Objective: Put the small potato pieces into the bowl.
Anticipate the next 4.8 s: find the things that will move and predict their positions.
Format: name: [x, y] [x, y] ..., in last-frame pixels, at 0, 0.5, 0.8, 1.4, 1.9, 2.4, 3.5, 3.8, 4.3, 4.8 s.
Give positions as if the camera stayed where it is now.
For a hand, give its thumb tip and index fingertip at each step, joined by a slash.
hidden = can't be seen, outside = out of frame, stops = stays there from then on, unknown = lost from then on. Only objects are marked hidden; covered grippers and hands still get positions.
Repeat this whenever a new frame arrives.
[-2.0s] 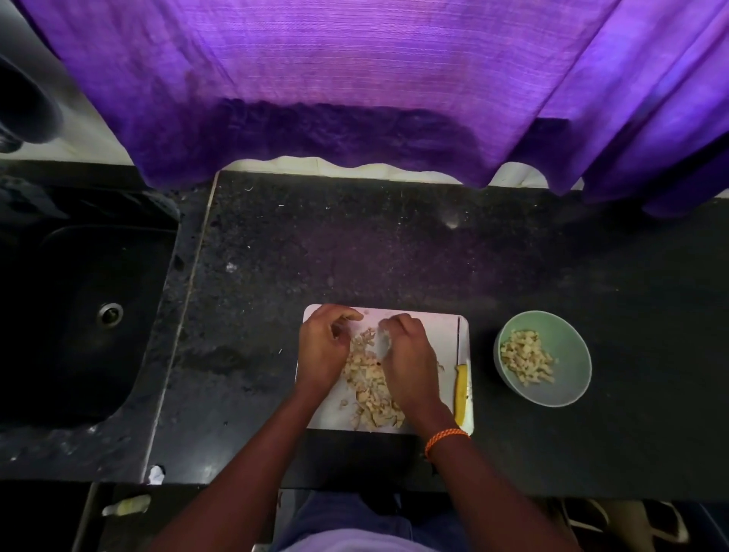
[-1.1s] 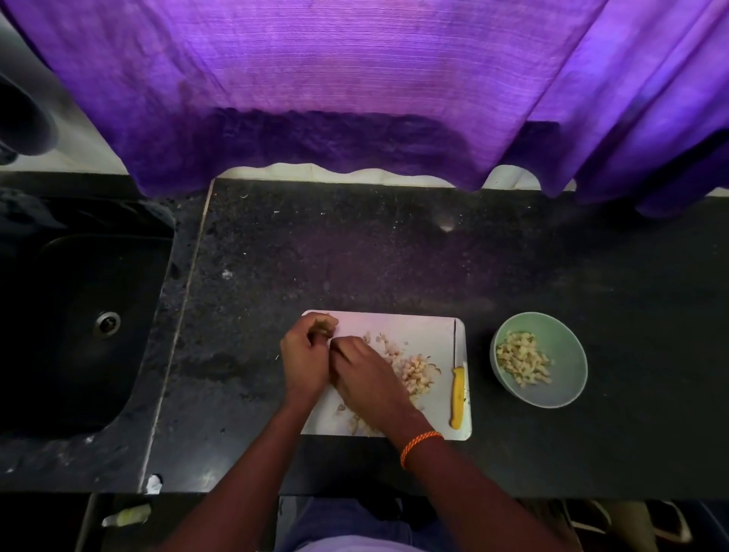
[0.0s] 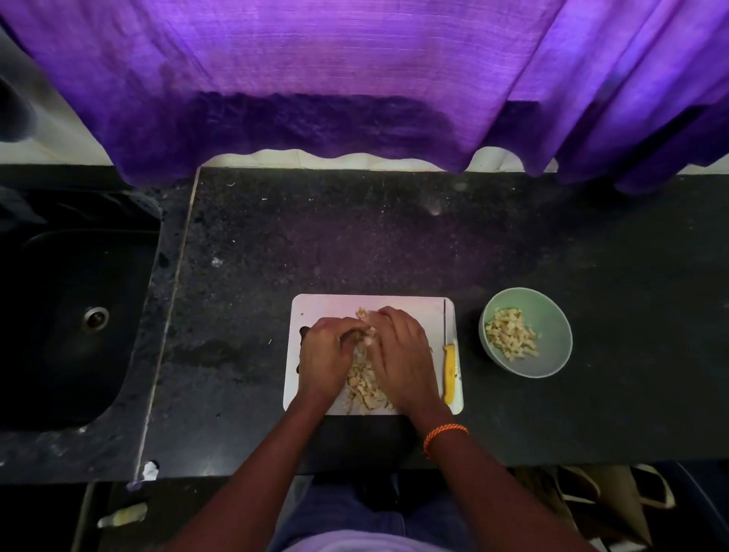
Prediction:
small chopped potato pieces: [366, 366] [369, 366] [375, 363] [419, 327] [543, 309] [534, 324] [406, 359] [406, 359] [363, 369] [393, 364]
left hand: [350, 336]/[364, 326] [325, 333]/[343, 311] [330, 332]/[346, 311] [346, 325]/[365, 315] [349, 323]/[366, 318] [343, 321]/[360, 318] [332, 322]/[353, 317] [331, 321]/[350, 316] [314, 332]/[338, 317] [304, 341]/[325, 309]
right hand: [374, 336]/[375, 311] [361, 348]/[358, 336] [365, 336]/[370, 336] [416, 295]/[411, 305] [539, 276]/[523, 287] [536, 297]/[529, 308] [364, 340]/[358, 311] [371, 351]/[361, 333] [384, 334]/[373, 302] [331, 370]/[322, 349]

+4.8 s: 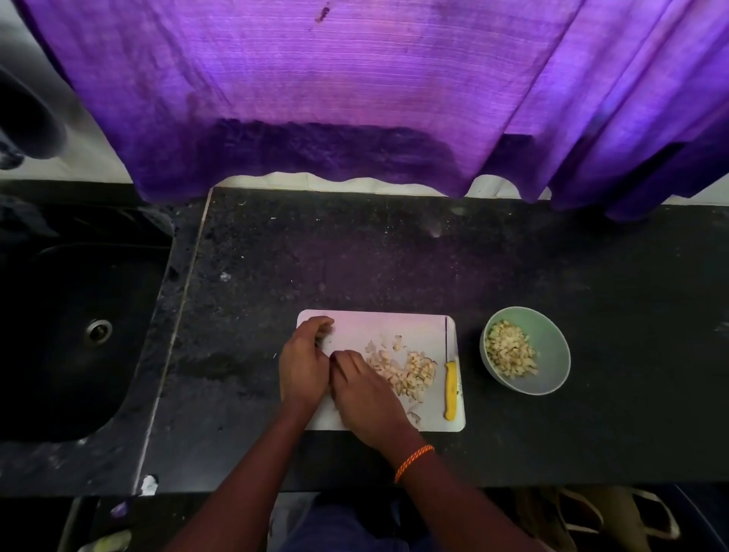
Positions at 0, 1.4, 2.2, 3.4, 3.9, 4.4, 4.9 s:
small chopped potato pieces: [401, 373] [384, 357] [383, 344] [499, 325] [535, 335] [380, 342] [380, 342]
left hand: [308, 356]/[330, 325] [363, 381]/[365, 351] [332, 357]/[350, 331] [354, 340]/[376, 332] [359, 337]/[380, 333] [347, 333]/[368, 328] [328, 341]/[350, 331]
right hand: [335, 385]/[327, 364] [404, 352]/[398, 334] [366, 373]/[360, 358] [478, 301]/[466, 314] [524, 322]/[525, 324] [426, 302]/[434, 341] [379, 339]/[375, 333]

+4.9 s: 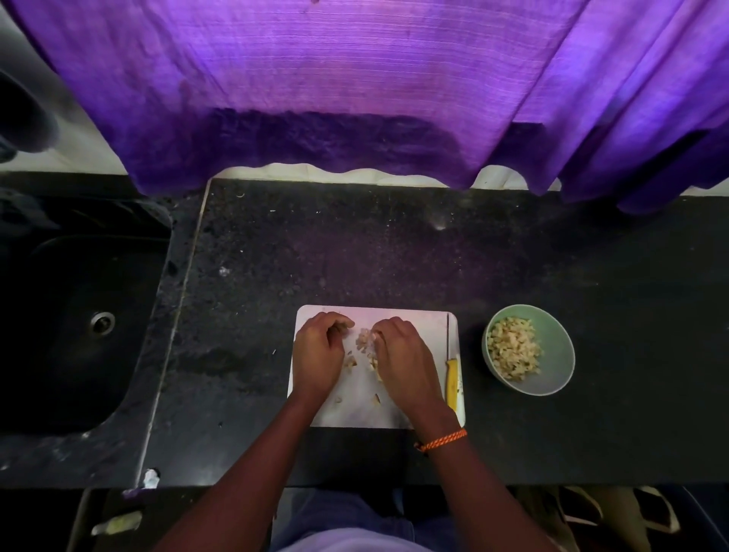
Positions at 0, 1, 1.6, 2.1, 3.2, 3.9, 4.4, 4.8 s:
small chopped potato pieces: [369, 355] [369, 355] [369, 355] [369, 355] [388, 358] [392, 360] [391, 353] [390, 350]
left hand: [328, 337]/[350, 328] [344, 340]/[350, 339] [337, 335]/[353, 327] [313, 332]/[333, 315] [335, 351]/[352, 338] [334, 353]/[353, 339] [365, 374]/[366, 341] [372, 367]/[373, 339]
right hand: [378, 337]/[375, 330] [387, 343]/[385, 333] [388, 335]/[384, 311] [328, 384]/[321, 367] [415, 401]/[397, 378] [432, 413]/[423, 403] [440, 384]/[436, 361] [409, 365]/[406, 344]

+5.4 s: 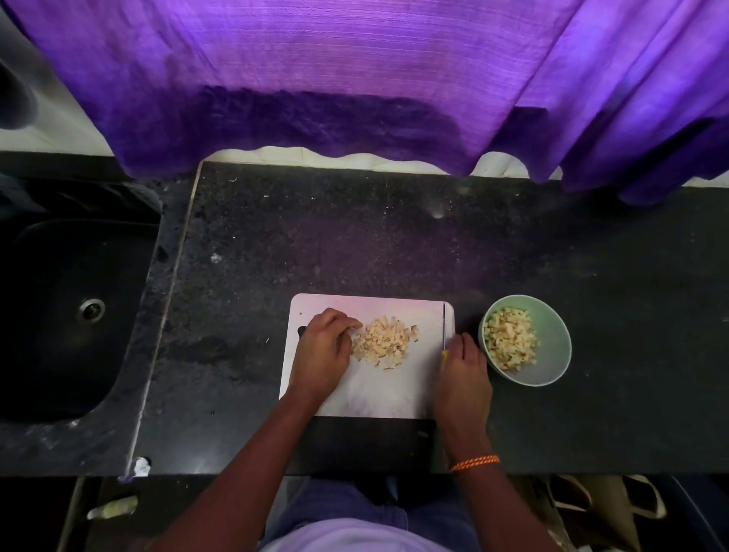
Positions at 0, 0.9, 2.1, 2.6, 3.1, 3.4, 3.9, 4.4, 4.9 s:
small chopped potato pieces: [384, 341] [383, 341] [372, 334] [412, 327] [521, 330] [390, 352] [390, 352] [377, 346] [373, 344]
left hand: [343, 335]/[357, 326] [338, 338]/[353, 328] [321, 334]/[340, 304] [327, 332]/[350, 307] [342, 325]/[363, 312] [338, 324]/[358, 312] [325, 331]/[347, 316] [319, 329]/[342, 316] [318, 328]/[340, 317]
right hand: [454, 377]/[461, 348] [422, 337]/[411, 319] [376, 348]/[373, 334] [413, 299]/[414, 329] [512, 317]/[519, 316] [510, 310]/[502, 319] [379, 324]/[382, 320] [394, 329]/[381, 316] [391, 329]/[380, 322]

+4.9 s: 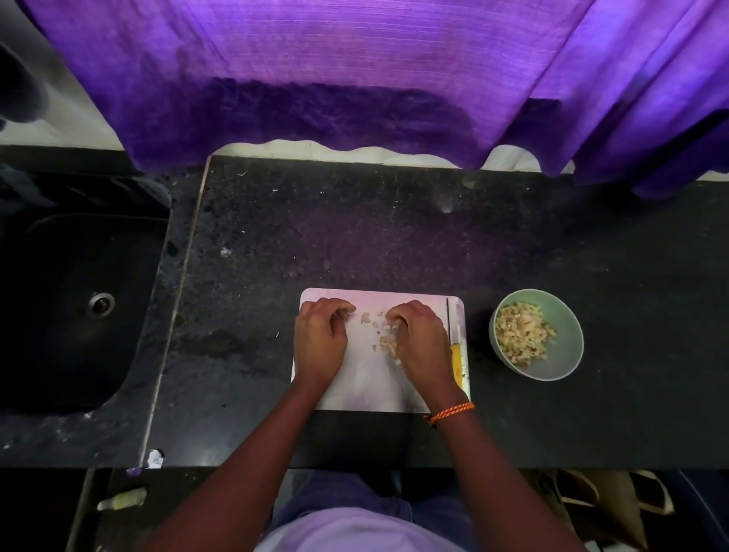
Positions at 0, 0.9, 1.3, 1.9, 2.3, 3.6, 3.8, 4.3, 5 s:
small chopped potato pieces: [385, 338] [390, 340] [395, 346] [391, 346] [389, 346] hidden hidden [422, 322] [518, 320]
right hand: [401, 324]/[390, 317] [410, 335]/[399, 305] [428, 357]/[423, 334] [430, 368]/[423, 347] [407, 353]/[401, 343] [389, 346]/[381, 332] [389, 345]/[384, 334] [424, 295]/[422, 319] [520, 327]/[530, 320]

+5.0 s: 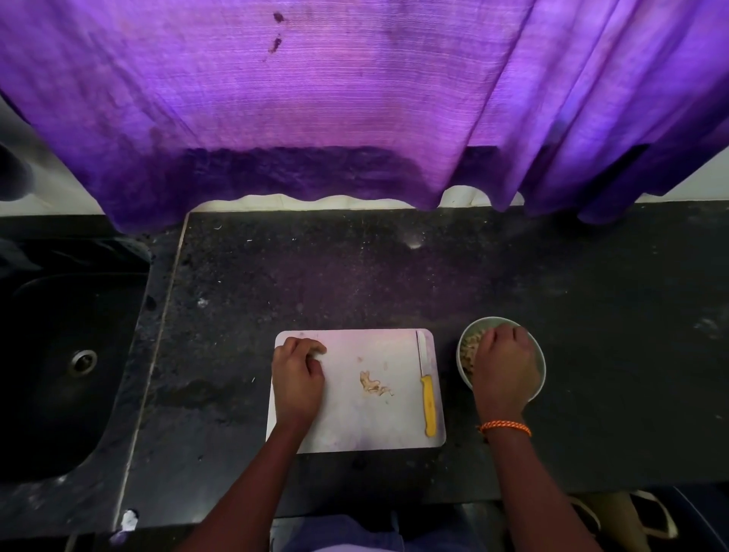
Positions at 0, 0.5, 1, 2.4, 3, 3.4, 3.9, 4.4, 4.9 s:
right hand: [486, 354]/[494, 347] [426, 312]/[422, 348] [353, 346]/[355, 347] [371, 397]/[362, 380] [390, 423]/[375, 388] [379, 390]/[370, 370] [408, 354]/[407, 351] [491, 353]/[497, 339] [393, 366]/[380, 361]

